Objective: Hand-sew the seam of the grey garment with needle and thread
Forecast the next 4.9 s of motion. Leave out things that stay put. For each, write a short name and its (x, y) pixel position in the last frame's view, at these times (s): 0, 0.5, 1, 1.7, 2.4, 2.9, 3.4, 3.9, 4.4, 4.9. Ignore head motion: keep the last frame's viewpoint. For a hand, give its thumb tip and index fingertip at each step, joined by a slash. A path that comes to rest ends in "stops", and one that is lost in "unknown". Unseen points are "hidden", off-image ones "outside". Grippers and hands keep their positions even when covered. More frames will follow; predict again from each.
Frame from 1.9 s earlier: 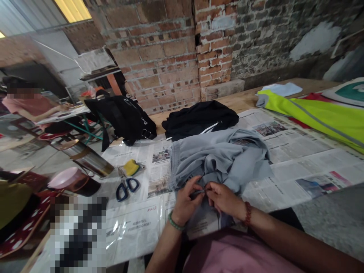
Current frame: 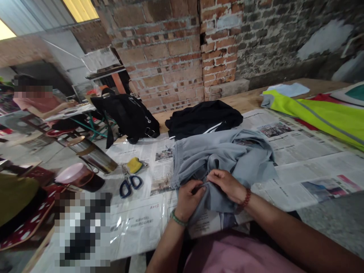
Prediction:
sewing needle with thread: (206, 180) (209, 153) (207, 125) (210, 111) (205, 176) (226, 163) (224, 168) (228, 167) (240, 184) (230, 167)
left hand: (204, 189)/(206, 188) (204, 189)/(202, 190) (203, 188)/(202, 188) (203, 188)/(203, 187) (205, 189)/(205, 189) (197, 191)/(197, 191) (191, 195)/(203, 192) (205, 192)/(208, 184) (207, 198)/(214, 200) (208, 198)/(214, 199)
right hand: (207, 177)/(209, 183) (209, 150)/(210, 155) (208, 126)/(208, 124) (211, 113)/(210, 113) (208, 177)/(206, 179) (228, 164)/(225, 165) (229, 171)/(225, 170) (231, 170)/(228, 169) (246, 186)/(241, 182) (236, 172)/(229, 170)

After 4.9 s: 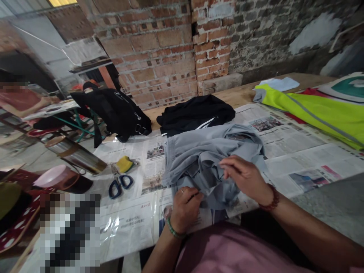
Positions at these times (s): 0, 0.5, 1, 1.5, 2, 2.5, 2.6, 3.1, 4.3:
grey garment: (214, 162) (213, 162) (214, 162) (213, 164) (213, 164) (213, 163) (213, 163) (213, 162) (212, 170)
sewing needle with thread: (220, 165) (207, 191) (206, 191) (204, 195) (204, 194) (197, 189) (197, 189) (199, 179) (212, 121)
left hand: (198, 197)/(204, 197) (200, 200)/(205, 200) (201, 200)/(205, 199) (202, 200)/(206, 201) (200, 193)/(203, 194) (197, 189)/(199, 194) (197, 189)/(199, 194) (198, 189)/(198, 193) (194, 190)/(193, 190)
right hand: (225, 169)/(218, 168) (215, 190)/(209, 191) (217, 190)/(206, 191) (206, 186)/(195, 180) (209, 181)/(200, 172) (203, 194)/(198, 190) (201, 194)/(197, 192) (200, 177)/(201, 180) (214, 121)/(215, 120)

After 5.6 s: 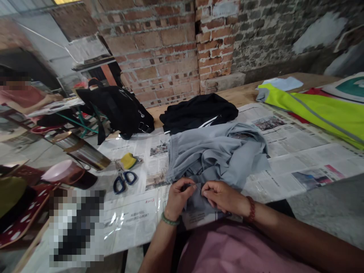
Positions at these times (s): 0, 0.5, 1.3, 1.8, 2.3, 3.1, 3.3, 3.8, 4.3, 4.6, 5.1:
sewing needle with thread: (200, 190) (200, 188) (201, 185) (200, 179) (203, 181) (200, 182) (201, 179) (200, 169) (202, 155) (206, 141) (220, 121)
left hand: (194, 187)/(194, 186) (197, 188)/(200, 188) (199, 189)/(201, 189) (199, 188)/(204, 188) (198, 187)/(204, 185) (196, 186)/(201, 183) (197, 186)/(202, 183) (199, 184)/(200, 185) (198, 185)/(197, 185) stops
right hand: (204, 193)/(204, 198) (204, 192)/(204, 197) (203, 187)/(201, 192) (203, 185)/(200, 183) (201, 171)/(197, 178) (216, 173)/(212, 171) (204, 177)/(201, 179) (199, 170)/(202, 172) (201, 154)/(203, 157) (205, 144)/(207, 143) (221, 123)/(221, 123)

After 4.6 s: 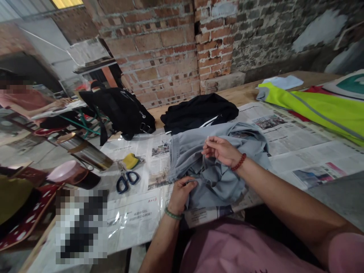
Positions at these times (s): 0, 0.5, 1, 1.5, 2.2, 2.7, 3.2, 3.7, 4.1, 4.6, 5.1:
sewing needle with thread: (207, 140) (221, 120) (230, 114) (209, 143) (198, 176) (198, 175) (199, 177) (209, 161) (200, 167) (200, 176) (199, 177)
right hand: (207, 142)/(208, 142) (221, 122)/(222, 122) (228, 115)/(231, 115) (211, 146)/(208, 146) (204, 175)/(198, 179) (204, 174)/(198, 177) (201, 170)/(198, 166) (210, 162)/(210, 163) (202, 166)/(202, 168) (200, 173)/(200, 173) (200, 174)/(200, 173)

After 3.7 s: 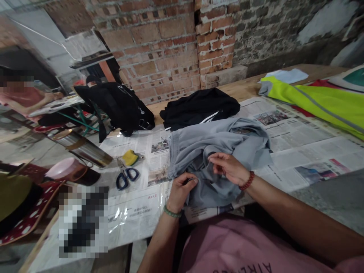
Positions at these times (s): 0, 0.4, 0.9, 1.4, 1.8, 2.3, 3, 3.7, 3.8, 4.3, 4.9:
sewing needle with thread: (209, 158) (199, 164) (199, 173) (198, 174) (197, 170) (196, 176) (197, 175) (196, 176) (196, 176) (201, 140) (219, 111)
right hand: (209, 159)/(210, 159) (201, 163)/(201, 165) (199, 170)/(199, 170) (199, 171)/(199, 170) (201, 169)/(196, 166) (198, 180)/(195, 181) (202, 177)/(199, 181) (199, 178)/(197, 179) (199, 179)/(196, 182) (200, 142)/(200, 145) (220, 113)/(221, 112)

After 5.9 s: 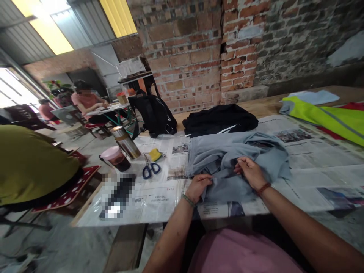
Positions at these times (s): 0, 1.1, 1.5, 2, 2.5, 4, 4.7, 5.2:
sewing needle with thread: (237, 160) (237, 162) (237, 162) (237, 162) (238, 163) (249, 156) (294, 150) (293, 159)
smartphone: (118, 196) (117, 199) (118, 198) (113, 206) stops
left hand: (212, 183)/(215, 180) (135, 188)/(134, 179) (131, 191)/(119, 191) (146, 189)/(137, 178) (241, 192)/(239, 179) (211, 187)/(212, 177) (210, 186)/(210, 181) (204, 186)/(206, 188)
right hand: (237, 161)/(236, 162) (238, 163)/(237, 164) (238, 163)/(237, 165) (238, 163)/(237, 165) (238, 163)/(237, 165) (249, 158)/(248, 158) (298, 153)/(294, 151) (296, 161)/(293, 160)

